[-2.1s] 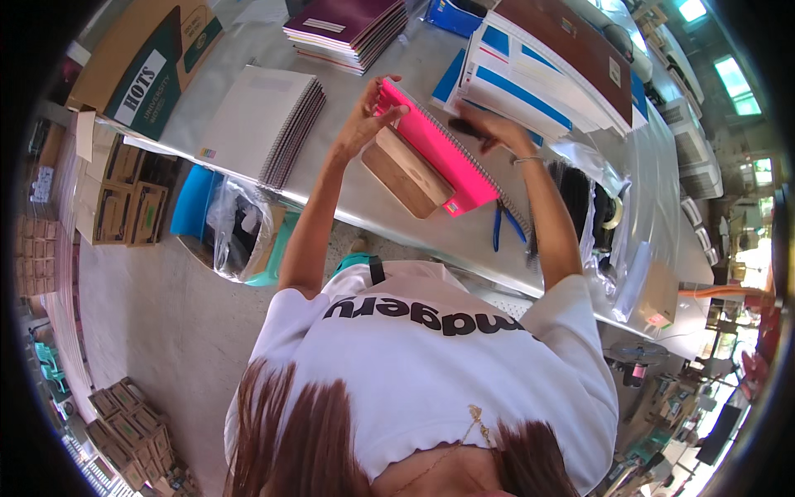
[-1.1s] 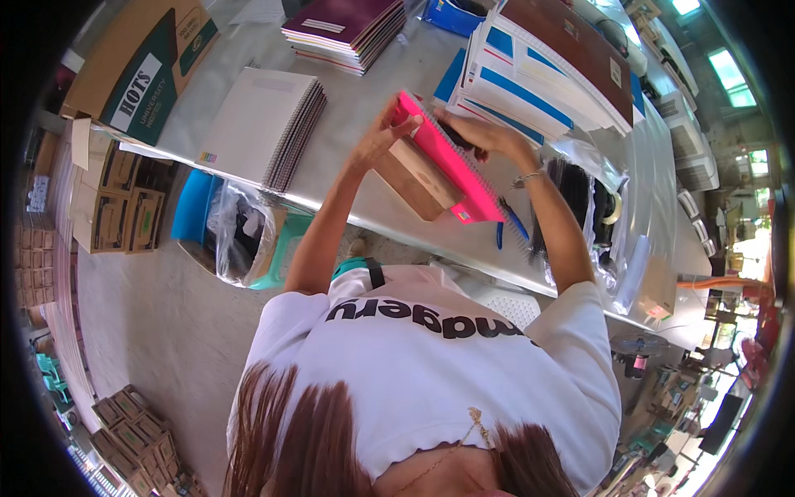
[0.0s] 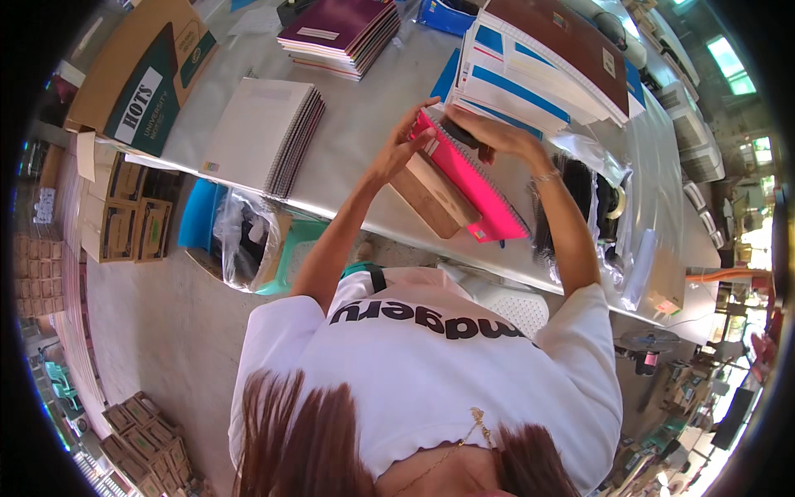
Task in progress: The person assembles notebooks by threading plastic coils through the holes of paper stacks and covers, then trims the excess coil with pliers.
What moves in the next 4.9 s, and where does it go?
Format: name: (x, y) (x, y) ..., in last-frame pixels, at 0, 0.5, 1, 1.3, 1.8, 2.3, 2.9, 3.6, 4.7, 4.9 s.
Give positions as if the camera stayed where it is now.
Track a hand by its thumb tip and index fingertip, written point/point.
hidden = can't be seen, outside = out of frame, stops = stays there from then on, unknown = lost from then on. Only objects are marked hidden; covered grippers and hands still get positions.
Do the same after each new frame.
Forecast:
pink spiral notebook: (473, 181) (477, 179) (474, 184) (479, 186) (482, 192) (482, 185) (479, 187) (242, 104) (253, 128) (254, 124)
black rubber block: (461, 132) (469, 135) (467, 155) stops
blue-handled pliers: (503, 221) (503, 221) (511, 235) (529, 258) (403, 160) (403, 163) (521, 230) (504, 213) stops
left hand: (437, 131)/(437, 102) (434, 132)/(434, 106) (433, 148)/(433, 127) (431, 147)/(432, 136) (422, 148)/(433, 141) (418, 148)/(432, 137) (417, 153)/(436, 141) (180, 138)/(181, 134) (209, 155)/(205, 152) (209, 155)/(207, 150)
right hand: (450, 106)/(450, 126) (461, 115)/(470, 131) (498, 236)/(524, 226) (519, 255)/(537, 266) (400, 195)/(436, 171) (402, 187)/(412, 176) (517, 231)/(535, 224) (501, 218)/(518, 207) stops

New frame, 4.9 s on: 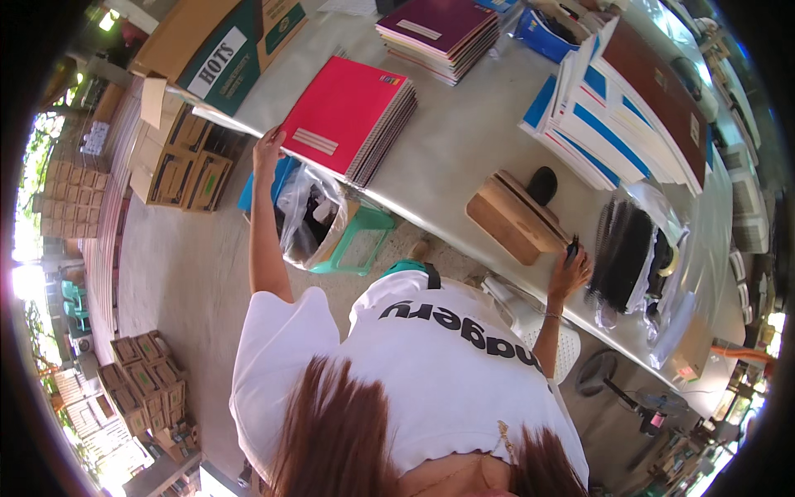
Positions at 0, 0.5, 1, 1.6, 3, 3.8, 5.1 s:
brown notebook: (658, 94) (658, 94) (622, 59) (612, 56) (601, 41) (603, 37) (662, 44)
left hand: (284, 129)/(282, 124) (428, 56)/(426, 31) (692, 154)/(688, 120) (682, 138)/(687, 125) (697, 143)/(677, 101) (679, 127)/(676, 105) unknown
right hand: (563, 250)/(579, 243) (560, 245)/(577, 236) (552, 239)/(572, 231) (554, 242)/(572, 234) (555, 240)/(571, 233) (555, 242)/(573, 234) (608, 227)/(618, 218)

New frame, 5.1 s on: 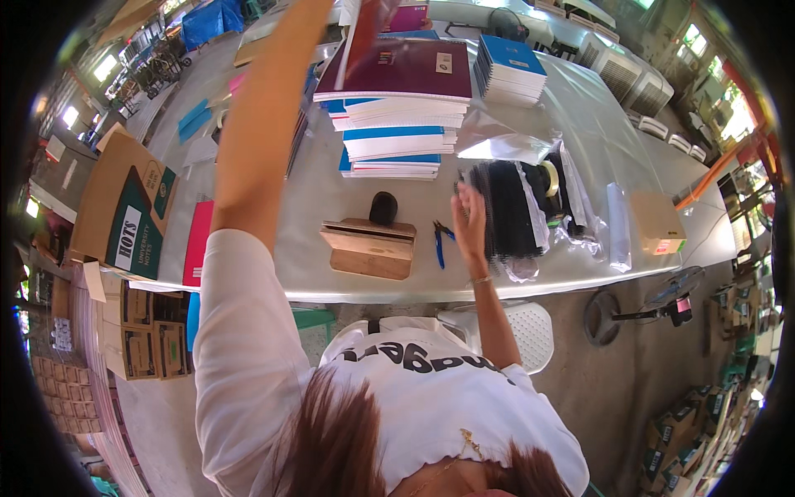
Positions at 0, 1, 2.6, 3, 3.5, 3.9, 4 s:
brown notebook: (363, 31) (458, 232) (356, 231) (349, 223) (338, 224) stops
black plastic coil: hidden hidden hidden (536, 249) (556, 218) (436, 215) (433, 215)
left hand: outside (389, 219)/(401, 207) (280, 211)/(289, 206) (371, 249)/(350, 227) (419, 236)/(393, 210) (413, 226)/(395, 215) (414, 227)/(396, 217)
right hand: (453, 199)/(461, 185) (465, 254)/(475, 239) (517, 247)/(529, 239) (532, 236)/(534, 237) (562, 209)/(559, 201) (432, 219)/(431, 212) (430, 218)/(429, 211)

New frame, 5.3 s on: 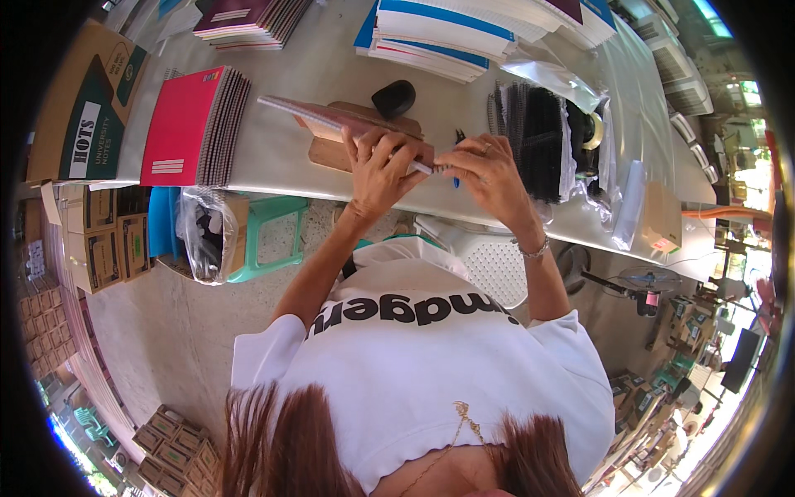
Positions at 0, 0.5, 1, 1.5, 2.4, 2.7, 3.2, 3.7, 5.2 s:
brown notebook: (338, 128) (346, 109) (349, 110) (349, 110) (347, 111) (345, 109) (324, 111) (325, 109) (324, 116)
black rubber block: (394, 98) (394, 98) (394, 98) (394, 98) (394, 98) (394, 98) (392, 96) (432, 126) (413, 134)
black plastic coil: (450, 168) (466, 129) (466, 131) (465, 132) (462, 133) (451, 131) (460, 203) (456, 204) (431, 183)
left hand: (428, 169)/(415, 151) (441, 136)/(429, 111) (446, 137)/(434, 111) (448, 137)/(436, 113) (437, 136)/(440, 117) (435, 140)/(445, 120) (398, 173)/(411, 157) (404, 175)/(412, 154) (379, 164)/(371, 136)
right hand: (452, 172)/(441, 158) (463, 132)/(461, 124) (465, 137)/(462, 125) (465, 138)/(463, 125) (453, 136)/(458, 130) (449, 137)/(451, 138) (381, 117)/(383, 88) (448, 115)/(425, 107) (395, 169)/(392, 140)

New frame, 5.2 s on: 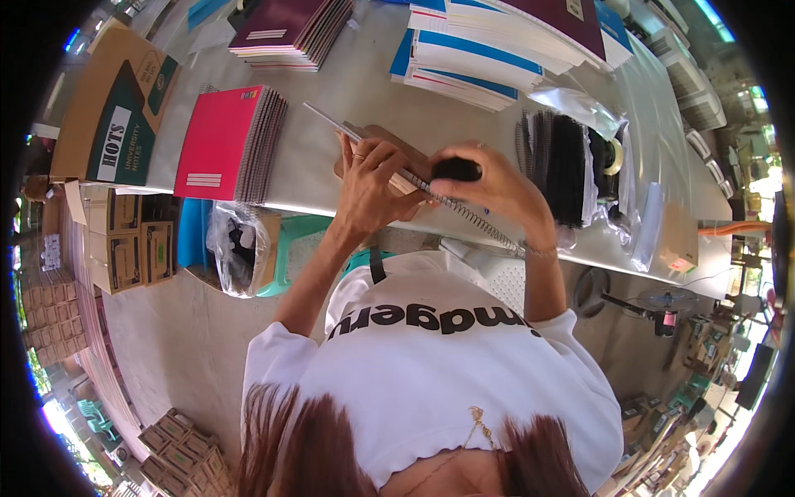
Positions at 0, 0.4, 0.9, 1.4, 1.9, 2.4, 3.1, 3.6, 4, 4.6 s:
brown notebook: (366, 147) (366, 154) (353, 147) (377, 165) (388, 165) (400, 160) (413, 160) (401, 156) (399, 153) (407, 154)
black rubber block: (456, 170) (448, 165) (425, 200) (431, 140) (405, 145) (415, 123) (429, 123) (420, 112) (424, 116) (433, 121)
black plastic coil: (466, 214) (456, 215) (470, 236) (452, 213) (450, 204) (453, 186) (442, 165) (427, 160) (437, 166) (433, 157)
left hand: (417, 195)/(411, 168) (415, 197)/(405, 170) (405, 205)/(397, 155) (419, 198)/(391, 139) (380, 164)/(358, 134) (385, 154)/(362, 124) (393, 148)/(369, 112) (380, 140)/(342, 98) (369, 132)/(331, 85) (357, 120)/(344, 87)
right hand: (437, 201)/(433, 173) (434, 191)/(435, 163) (411, 214)/(402, 182) (421, 153)/(426, 128) (396, 170)/(390, 149) (404, 139)/(409, 119) (418, 134)/(423, 125) (416, 108)/(412, 111) (419, 104)/(415, 110) (416, 127)/(421, 118)

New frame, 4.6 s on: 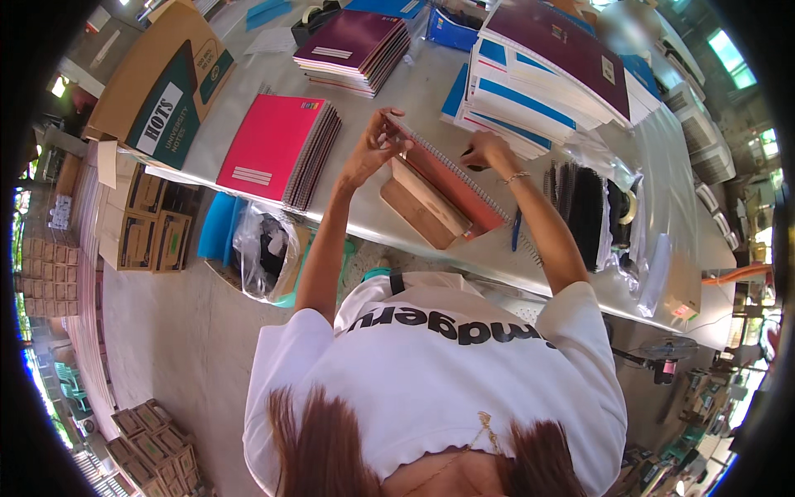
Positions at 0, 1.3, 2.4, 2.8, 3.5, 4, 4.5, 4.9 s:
brown notebook: (452, 184) (440, 182) (481, 187) (459, 188) (468, 186) (459, 184) (396, 144) (222, 141)
black rubber block: (473, 158) (466, 152) (443, 150) stops
blue-handled pliers: (517, 229) (517, 229) (517, 229) (520, 247) (381, 177) (413, 203) (507, 223) (507, 223)
black plastic coil: (475, 189) (461, 182) (482, 167) (462, 177) (466, 173) (460, 172) (415, 124) (261, 121)
left hand: (412, 147)/(403, 114) (401, 132)/(413, 110) (415, 152)/(417, 144) (411, 173)/(414, 163) (403, 166)/(413, 154) (408, 169)/(417, 154) (354, 120)/(363, 102) (228, 39)/(248, 33)
right hand: (457, 162)/(461, 154) (449, 156)/(454, 149) (525, 197)/(526, 183) (519, 244)/(544, 241) (396, 205)/(416, 172) (434, 223)/(452, 200) (512, 226)/(527, 214) (511, 225)/(525, 214)

